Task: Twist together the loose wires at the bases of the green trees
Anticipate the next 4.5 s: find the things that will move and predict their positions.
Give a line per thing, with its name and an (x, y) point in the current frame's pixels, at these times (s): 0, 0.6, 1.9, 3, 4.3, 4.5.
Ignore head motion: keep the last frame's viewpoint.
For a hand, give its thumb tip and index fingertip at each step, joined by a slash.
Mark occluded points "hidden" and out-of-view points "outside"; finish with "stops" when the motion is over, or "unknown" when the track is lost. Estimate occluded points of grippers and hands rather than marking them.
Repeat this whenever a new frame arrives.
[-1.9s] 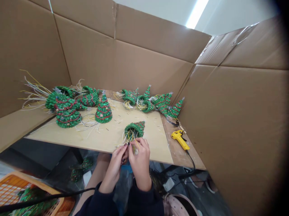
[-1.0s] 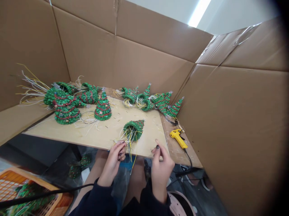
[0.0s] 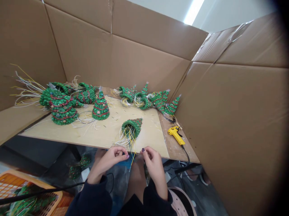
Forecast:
left hand: (130, 156)/(128, 157) (133, 154)/(131, 159) (133, 149)/(129, 153) (132, 149)/(131, 154) (127, 153)/(127, 159) (126, 153)/(124, 160)
right hand: (142, 149)/(140, 155) (138, 165)/(134, 165) (134, 156)/(133, 160) (137, 150)/(134, 155) (137, 145)/(136, 149) (139, 145)/(136, 148)

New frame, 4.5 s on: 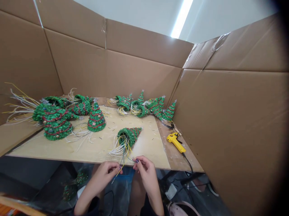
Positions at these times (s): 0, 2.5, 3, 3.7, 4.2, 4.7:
right hand: (136, 158)/(133, 160) (138, 112)/(137, 114) (139, 112)/(137, 112) stops

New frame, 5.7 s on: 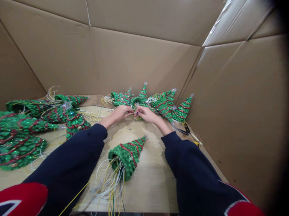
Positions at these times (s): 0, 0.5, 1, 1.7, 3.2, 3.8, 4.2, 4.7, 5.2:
green miniature Christmas tree with wires: (141, 115) (141, 114) (141, 114) (140, 114) (142, 114) (143, 112) stops
right hand: (137, 113)/(138, 114) (138, 113)/(134, 113) (138, 112)/(134, 113) (135, 111)/(136, 112) (138, 106)/(139, 101) (134, 113)/(131, 112) (133, 113)/(131, 112) (133, 113)/(133, 107) (134, 110)/(132, 110)

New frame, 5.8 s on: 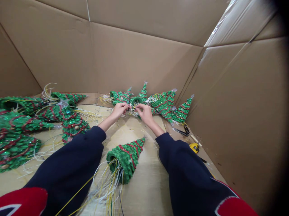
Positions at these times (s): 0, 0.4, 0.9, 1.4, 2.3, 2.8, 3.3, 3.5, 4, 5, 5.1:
green miniature Christmas tree with wires: (142, 111) (142, 112) (142, 112) (142, 112) (144, 118) stops
left hand: (131, 105)/(131, 108) (132, 111)/(132, 112) (133, 106)/(132, 110) (133, 109)/(133, 109) (137, 114)/(136, 114) (137, 114)/(138, 116) (137, 111)/(135, 115) (139, 114)/(136, 118) (138, 117)/(135, 120) stops
right hand: (135, 108)/(134, 108) (136, 107)/(134, 107) (136, 108)/(134, 109) (135, 109)/(133, 109) (139, 114)/(137, 115) (140, 115)/(139, 117) stops

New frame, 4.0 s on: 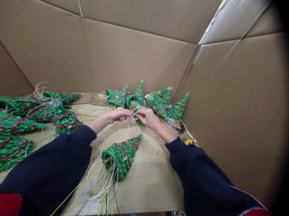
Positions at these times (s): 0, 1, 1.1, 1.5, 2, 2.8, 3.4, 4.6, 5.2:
green miniature Christmas tree with wires: (121, 155) (121, 155) (121, 155) (121, 155) (121, 155) (121, 155) (121, 155) (126, 158) (110, 165)
green miniature Christmas tree with wires: (141, 117) (141, 117) (141, 117) (141, 117) (141, 117) (141, 118) (143, 118) (149, 131) (152, 134)
left hand: (134, 116)/(131, 118) (135, 115)/(132, 119) (135, 115)/(131, 120) (134, 113)/(133, 116) (135, 113)/(133, 116) (135, 115)/(134, 116) (135, 115)/(135, 113) (121, 174)/(130, 158) (106, 181)/(115, 160)
right hand: (135, 115)/(133, 116) (137, 115)/(135, 116) (137, 115)/(135, 116) (136, 115)/(134, 115) (135, 116)/(133, 115) (136, 115)/(134, 117) (140, 114)/(137, 115) (152, 121)/(151, 123) (158, 139)/(154, 135)

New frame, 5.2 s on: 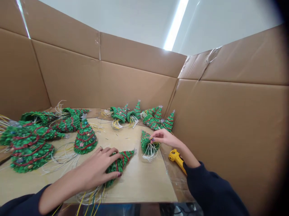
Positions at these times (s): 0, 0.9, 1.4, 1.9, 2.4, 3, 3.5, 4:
left hand: (119, 170)/(123, 158) (93, 166)/(98, 166) (93, 166)/(99, 165) (93, 166)/(99, 167) (93, 165)/(98, 168) (93, 166)/(98, 165) (99, 168)/(103, 155) (100, 164)/(101, 159)
right hand: (152, 141)/(150, 141) (131, 126)/(127, 124) (133, 128)/(129, 128) (120, 123)/(111, 122) (119, 125)/(114, 126) (128, 120)/(122, 118) (163, 162)/(159, 153) (160, 180)/(157, 170)

